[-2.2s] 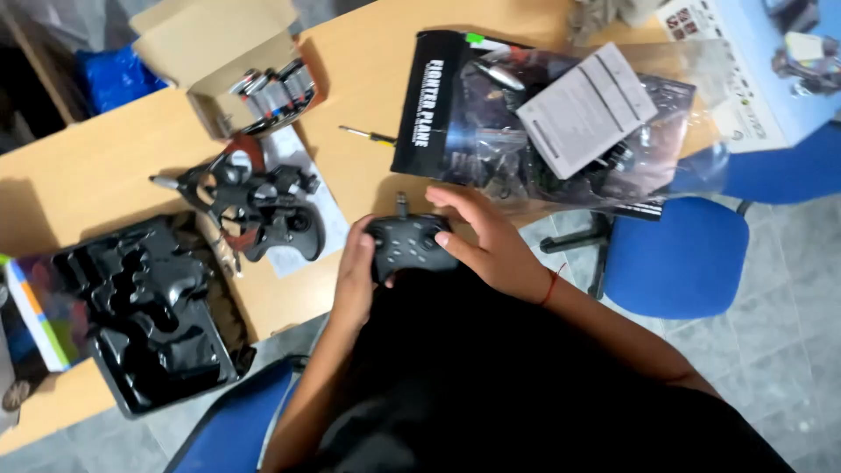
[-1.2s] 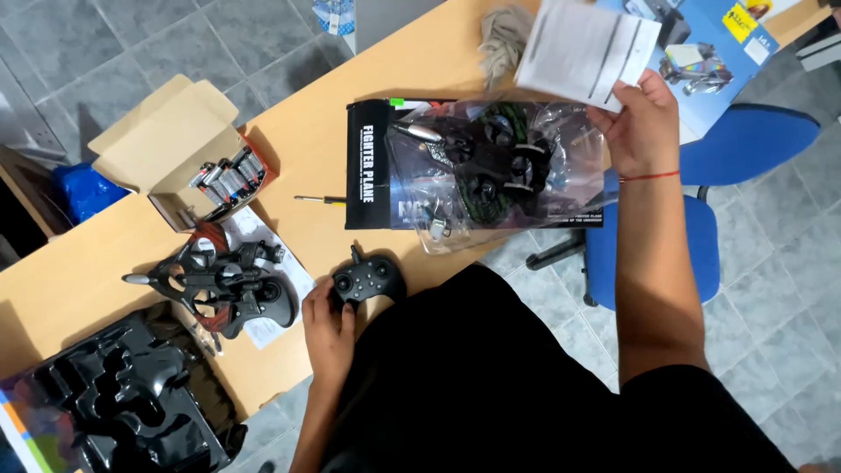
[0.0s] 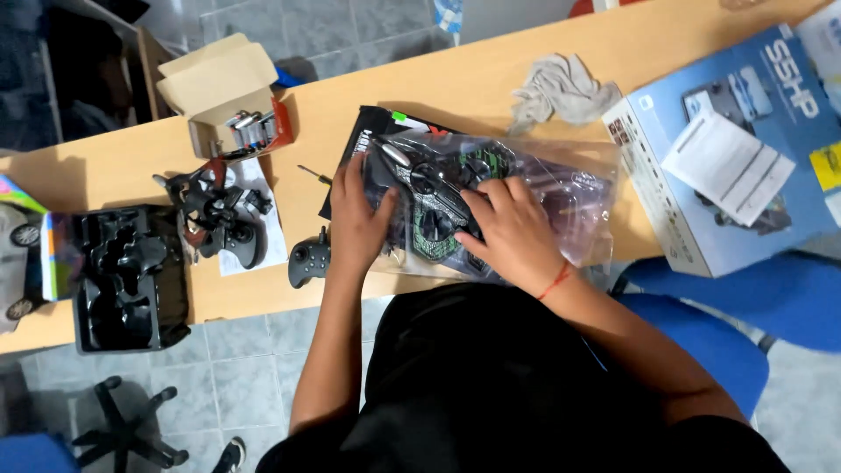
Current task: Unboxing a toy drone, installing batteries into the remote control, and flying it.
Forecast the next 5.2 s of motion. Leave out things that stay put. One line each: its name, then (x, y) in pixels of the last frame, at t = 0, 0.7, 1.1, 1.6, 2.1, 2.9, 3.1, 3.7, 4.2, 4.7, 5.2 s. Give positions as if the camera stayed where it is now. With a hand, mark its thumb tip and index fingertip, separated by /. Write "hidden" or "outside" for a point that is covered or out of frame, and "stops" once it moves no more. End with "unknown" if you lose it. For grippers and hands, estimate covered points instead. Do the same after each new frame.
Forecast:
black and green fighter plane drone: (444, 197) (473, 166) (718, 177) (586, 225) (467, 244) (364, 249) (350, 242) (355, 242) (352, 253) (364, 256) (341, 257)
clear plastic packaging tray: (499, 208) (475, 199) (483, 196) (472, 186) (502, 192) stops
left hand: (395, 193)/(361, 151) (377, 220)/(369, 192) (376, 200)/(372, 175) (363, 238)/(340, 207) (364, 336)/(320, 268) (168, 310)/(143, 257) (149, 295)/(122, 245) (126, 292)/(96, 247) (123, 284)/(110, 254) (142, 284)/(139, 257) (125, 283)/(118, 256)
right hand: (462, 236)/(466, 195) (469, 206)/(465, 124) (665, 203)/(639, 140) (632, 211)/(605, 195) (527, 220)/(497, 224) (359, 274)/(367, 259) (333, 258)/(341, 255) (353, 271)/(361, 257) (364, 280)/(371, 262) (386, 286)/(399, 259) (331, 276)/(342, 255)

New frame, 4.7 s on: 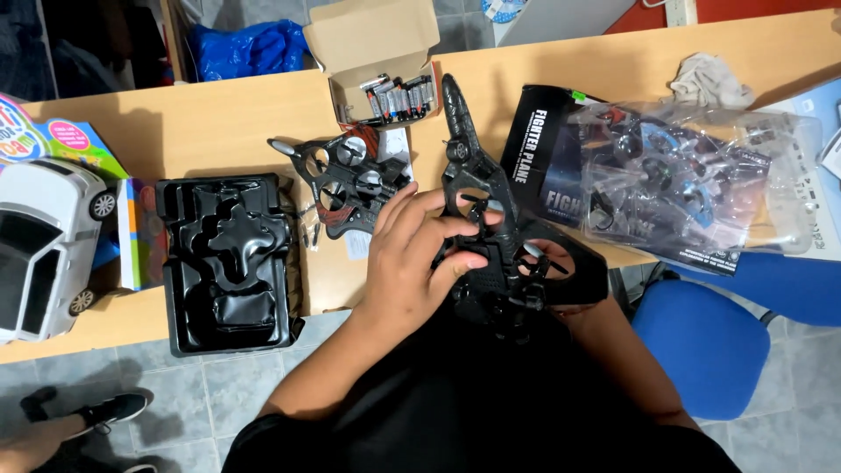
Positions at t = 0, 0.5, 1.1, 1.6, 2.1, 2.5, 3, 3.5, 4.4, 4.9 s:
black and green fighter plane drone: (493, 239) (491, 240) (492, 232) (503, 242) (490, 234) (492, 241) (478, 254) (461, 238) (457, 237) (465, 233)
left hand: (487, 260)/(469, 228) (478, 258)/(459, 226) (471, 269)/(453, 252) (469, 338)/(469, 332) (459, 331)/(469, 326) (454, 339)/(465, 332) (451, 347)/(454, 342) (441, 330)/(445, 309) (448, 324)/(455, 313) (443, 318)/(445, 307)
right hand: (524, 270)/(528, 243) (515, 258)/(516, 236) (524, 247)/(520, 213) (566, 246)/(550, 243) (533, 222)/(519, 215) (532, 238)/(510, 227) (516, 298)/(483, 249) (498, 285)/(466, 244) (473, 219)/(467, 211) (505, 213)/(502, 204)

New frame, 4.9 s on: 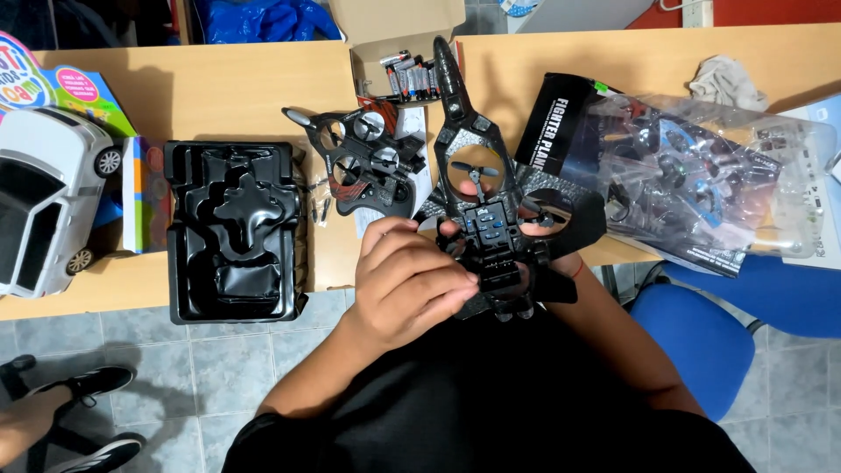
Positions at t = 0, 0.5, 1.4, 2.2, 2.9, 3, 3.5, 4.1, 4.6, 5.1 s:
black and green fighter plane drone: (486, 213) (494, 223) (485, 215) (481, 229) (503, 206) (498, 206) (604, 199) (619, 211) (641, 216) (657, 180)
small clear accessory bag: (618, 201) (618, 201) (618, 201) (618, 201) (655, 183) (673, 182) (749, 178) (761, 189) (749, 184) (779, 175)
left hand: (472, 289)/(473, 278) (474, 284)/(475, 278) (469, 290)/(466, 280) (511, 265)/(500, 266) (545, 234)/(532, 237) (530, 233)/(525, 238) (650, 234)/(644, 234) (666, 224)/(673, 207) (691, 247)/(706, 239) (719, 208)/(731, 190)
right hand: (522, 199)/(519, 191) (547, 232)/(548, 223) (503, 242)/(506, 218) (519, 260)/(506, 221) (682, 196)/(683, 198) (701, 196)/(701, 198) (762, 205)/(775, 171) (777, 207)/(792, 174) (768, 203)/(779, 173) (790, 194)/(802, 169)

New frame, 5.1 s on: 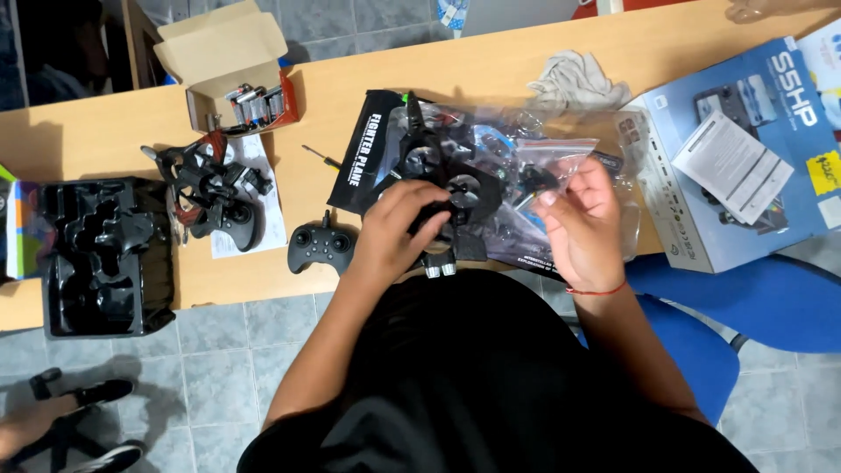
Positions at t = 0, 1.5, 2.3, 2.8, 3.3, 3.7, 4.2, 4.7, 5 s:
small clear accessory bag: (541, 175) (281, 279) (208, 253) (209, 226) (192, 218) (183, 235) (170, 235) (185, 239) (185, 248)
left hand: (448, 213)/(447, 194) (276, 254)/(291, 256) (196, 264)/(179, 241) (196, 239)/(178, 258) (191, 238)/(185, 254) (156, 236)/(180, 196) (192, 250)/(187, 218) (202, 247)/(199, 230) (210, 250)/(204, 234)
right hand: (545, 194)/(564, 167) (305, 267)/(310, 269) (257, 255)/(259, 257) (274, 232)/(272, 234) (246, 242)/(250, 243) (208, 243)/(217, 236) (201, 233)/(187, 245) (210, 241)/(211, 231) (197, 266)/(210, 242)

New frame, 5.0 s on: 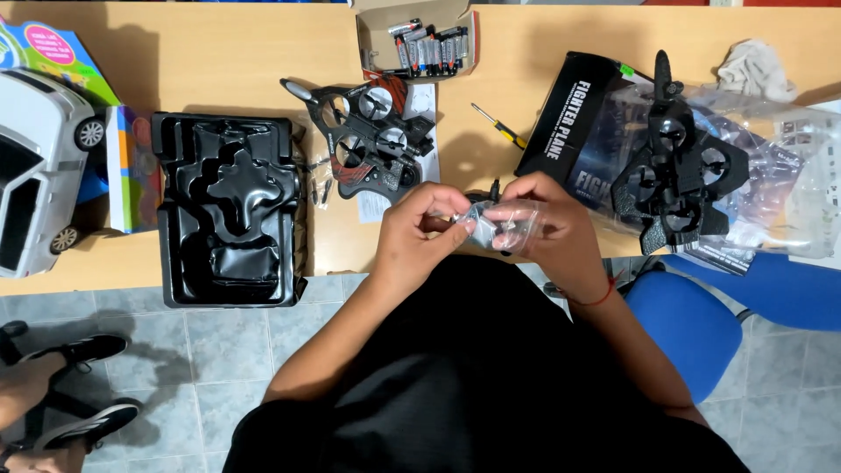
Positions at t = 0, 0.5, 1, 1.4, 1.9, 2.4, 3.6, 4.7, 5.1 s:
black and green fighter plane drone: (675, 163) (675, 163) (675, 163) (675, 163) (675, 163) (675, 163) (672, 174) (696, 183) (696, 184)
small clear accessory bag: (499, 225) (504, 214) (507, 208) (493, 210) (472, 206) (482, 179) (484, 200) stops
small silver battery with red wire: hidden (508, 214) (535, 202) (526, 204) (538, 186) (570, 210) hidden (752, 218) (755, 196)
left hand: (473, 223)/(462, 205) (460, 212)/(461, 198) (451, 206)/(457, 193) (483, 224)/(483, 187) (488, 225)/(486, 195) (493, 190)/(496, 155) (646, 224)/(642, 185) (669, 213)/(662, 193) (708, 228)/(722, 209)
right hand: (488, 243)/(493, 217) (512, 216)/(514, 204) (533, 202)/(533, 195) (522, 208)/(523, 202) (547, 183)/(531, 184) (580, 202)/(562, 200) (674, 206)/(704, 147) (737, 227)/(725, 199) (747, 206)/(741, 163)

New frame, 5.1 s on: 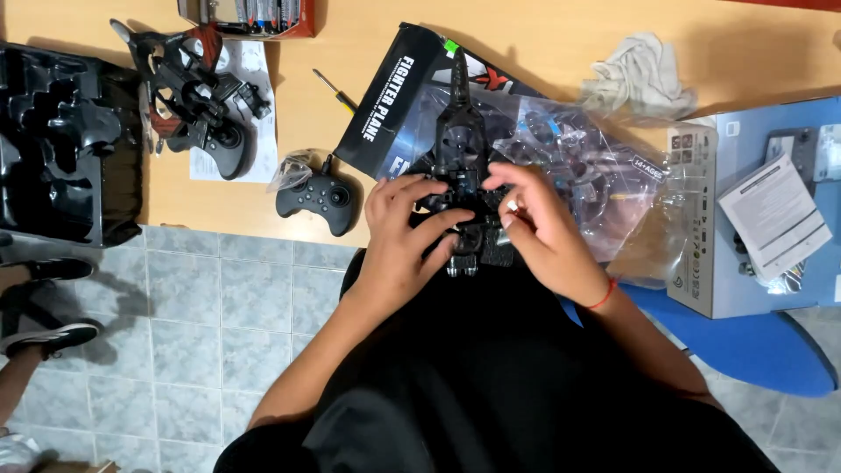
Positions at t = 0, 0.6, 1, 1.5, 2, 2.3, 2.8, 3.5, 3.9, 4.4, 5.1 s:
black and green fighter plane drone: (461, 184) (454, 178) (453, 173) (453, 177) (448, 171) (449, 173) (448, 169) stops
small silver battery with red wire: (511, 206) (473, 198) (448, 201) (456, 206) (452, 205) (460, 204) (468, 200) (479, 214) (477, 201) (487, 198) (490, 187)
left hand: (456, 233)/(470, 214) (453, 232)/(468, 214) (454, 233)/(466, 216) (446, 228)/(464, 216) (441, 227)/(457, 218) (438, 227)/(458, 218) (439, 224)/(457, 220) (452, 195)/(447, 172) (453, 181)/(447, 177) (453, 195)/(446, 187) (461, 214)/(458, 205)
right hand: (509, 216)/(493, 165) (476, 198)/(482, 163) (460, 201)/(462, 202) (471, 164)/(465, 165) (462, 167)/(456, 165) (465, 161)/(462, 159) (470, 156)/(467, 157) (454, 173)/(453, 177) (470, 218)/(469, 169) (474, 210)/(475, 171) (482, 186)/(488, 179)

